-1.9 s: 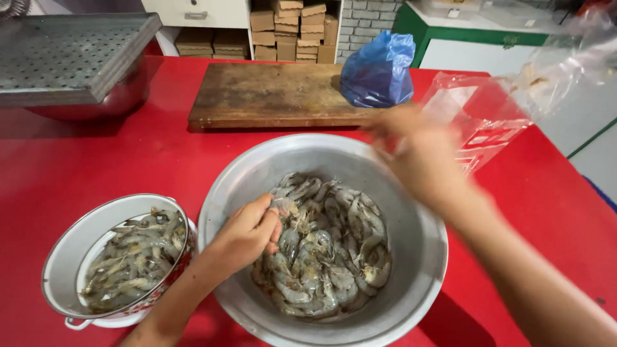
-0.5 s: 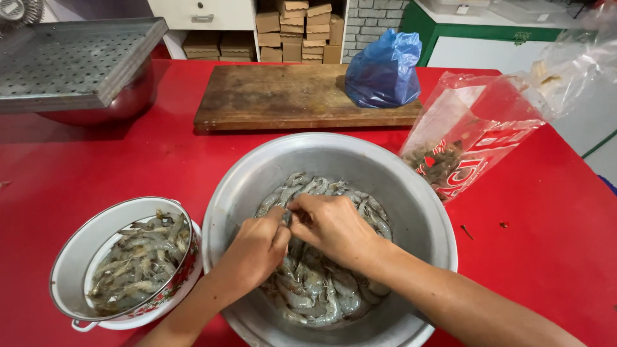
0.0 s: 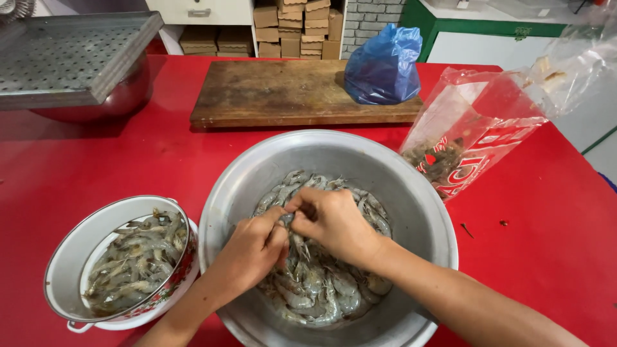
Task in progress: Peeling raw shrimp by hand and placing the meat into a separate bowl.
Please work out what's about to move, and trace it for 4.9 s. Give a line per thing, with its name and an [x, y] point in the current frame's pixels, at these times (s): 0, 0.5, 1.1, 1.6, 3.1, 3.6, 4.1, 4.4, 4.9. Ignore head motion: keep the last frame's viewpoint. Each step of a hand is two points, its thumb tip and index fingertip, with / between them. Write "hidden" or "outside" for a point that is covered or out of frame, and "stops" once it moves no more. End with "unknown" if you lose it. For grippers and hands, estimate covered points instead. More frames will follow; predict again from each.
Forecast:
raw grey shrimp: [287, 220] [285, 218] [288, 214] [288, 212] [294, 218] [287, 207] [295, 207] stops
left hand: [278, 230]/[295, 231] [275, 222]/[288, 223] [282, 226]/[288, 217] [282, 218]/[295, 210] [275, 235]/[291, 220] [276, 216]/[283, 217] [279, 223]/[287, 233] [271, 222]/[280, 230] [291, 219]/[295, 218]
right hand: [299, 220]/[291, 213] [301, 222]/[288, 210] [297, 220]/[289, 206] [307, 216]/[292, 203] [296, 209]/[302, 200] [286, 215]/[286, 203] [303, 211]/[296, 205] [301, 205]/[294, 202] [295, 210]/[292, 210]

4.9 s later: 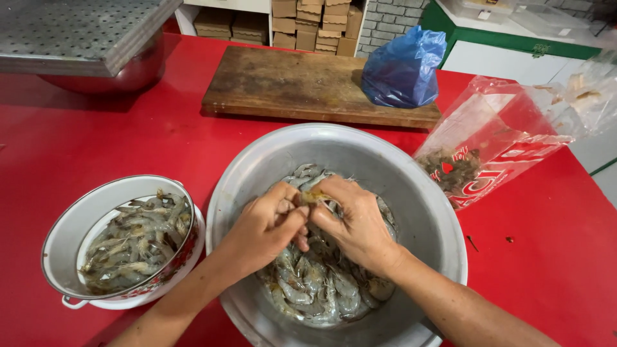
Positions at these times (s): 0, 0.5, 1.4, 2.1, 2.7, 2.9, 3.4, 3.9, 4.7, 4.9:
raw grey shrimp: [308, 199] [305, 200] [308, 204] [305, 209] [301, 215] [301, 217] [305, 213] [303, 209] [301, 204] [307, 206]
left hand: [306, 213]/[309, 213] [296, 207]/[294, 196] [303, 217]/[308, 249] [308, 211]/[305, 245] [300, 222]/[296, 226] [299, 225]/[296, 231] [294, 218]/[298, 220] [291, 208]/[289, 219] [282, 203]/[298, 217] [283, 202]/[300, 218]
right hand: [310, 205]/[308, 204] [310, 203]/[312, 204] [308, 208]/[304, 199] [312, 203]/[309, 200] [305, 224]/[303, 210] [311, 221]/[313, 219] [320, 203]/[313, 211] [315, 222]/[307, 221] [326, 199]/[309, 202] [308, 191]/[304, 202]

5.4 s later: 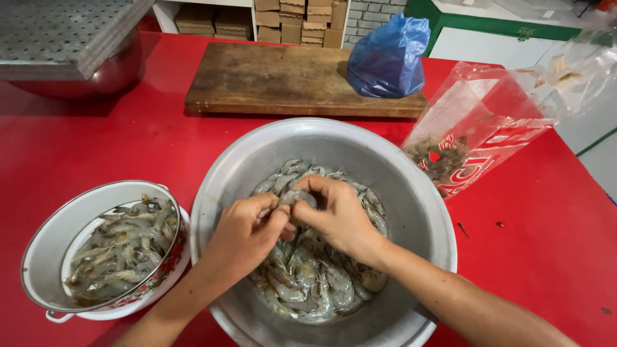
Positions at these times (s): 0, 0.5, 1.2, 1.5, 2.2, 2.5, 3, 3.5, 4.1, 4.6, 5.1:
raw grey shrimp: [297, 198] [290, 204] [284, 210] [282, 216] [290, 207] [287, 212] [285, 218] [287, 227] [302, 220] [301, 219] [277, 199]
left hand: [287, 211]/[294, 224] [274, 213]/[265, 234] [280, 200]/[287, 215] [275, 207]/[274, 223] [281, 217]/[280, 221] [279, 216]/[274, 229] [285, 216]/[277, 238] [290, 215]/[279, 241] [280, 211]/[278, 234] [288, 215]/[289, 230] [256, 195]/[258, 210]
right hand: [298, 205]/[289, 206] [300, 218]/[294, 212] [298, 191]/[294, 200] [278, 222]/[267, 204] [294, 212]/[299, 213] [290, 221]/[298, 216] [292, 225]/[299, 222] [288, 227]/[297, 225] [299, 211]/[302, 224] [299, 217]/[294, 221] [288, 210]/[291, 193]

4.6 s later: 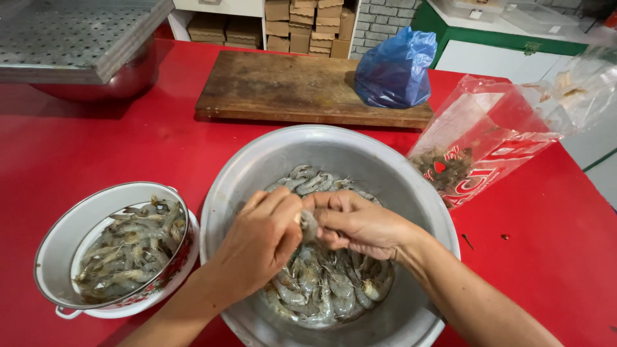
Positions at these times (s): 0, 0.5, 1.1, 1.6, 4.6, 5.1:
raw grey shrimp: [308, 224] [285, 203] [294, 199] [298, 212] hidden hidden
left hand: [296, 219]/[296, 234] [265, 198]/[266, 213] [283, 200]/[289, 217] [298, 213]/[286, 226] [93, 315]/[119, 310] [151, 340]/[166, 327]
right hand: [306, 222]/[301, 225] [295, 214]/[298, 198] [293, 204]/[297, 200] [295, 221]/[302, 214] [513, 90]/[516, 72] [287, 228]/[273, 227]

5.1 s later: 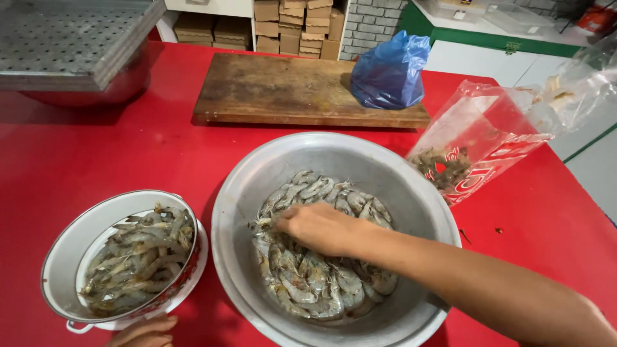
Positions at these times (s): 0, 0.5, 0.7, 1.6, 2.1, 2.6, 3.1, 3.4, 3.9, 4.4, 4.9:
raw grey shrimp: hidden hidden [282, 217] [315, 197] [318, 193] [320, 198] [318, 196] [314, 197] [311, 191] [299, 184] [297, 178]
brownish shrimp head: hidden hidden hidden hidden hidden hidden hidden hidden [330, 196] [335, 194] [455, 100]
left hand: outside/[172, 333] [233, 297]/[240, 299] [256, 285]/[258, 282] [313, 206]/[304, 211] [303, 198]/[305, 204] [307, 209]/[308, 205] [304, 201]/[313, 202] [303, 202]/[312, 201] [297, 190]/[318, 190] [287, 184]/[307, 182] [293, 182]/[302, 192]
right hand: [294, 230]/[280, 229] [287, 222]/[278, 217] [289, 230]/[288, 222] [324, 204]/[323, 195] [331, 183]/[323, 184] [327, 203]/[331, 199] [332, 190]/[326, 192] [330, 208]/[327, 201] [324, 204]/[325, 192] [327, 193]/[328, 185] [470, 90]/[465, 86]

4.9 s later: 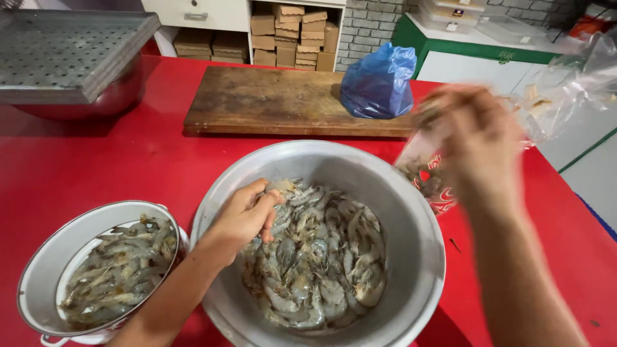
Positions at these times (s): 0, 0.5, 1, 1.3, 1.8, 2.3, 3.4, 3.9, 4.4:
raw grey shrimp: [281, 189] [288, 197] [288, 207] [289, 208] [287, 209] [290, 206] [295, 202] [297, 198] [295, 194]
left hand: [276, 194]/[285, 203] [277, 206]/[288, 209] [285, 215]/[282, 215] [287, 219]/[284, 218] [282, 212]/[286, 214] [284, 213]/[292, 213] [283, 203]/[296, 207] [304, 210]/[292, 188] [301, 213]/[292, 199]
right hand: [443, 101]/[438, 97] [346, 173]/[339, 161] [289, 217]/[294, 207] [295, 221]/[299, 209] [299, 210]/[297, 206] [303, 207]/[298, 202] [302, 198]/[296, 190] [306, 197]/[307, 189] [308, 200]/[306, 195]

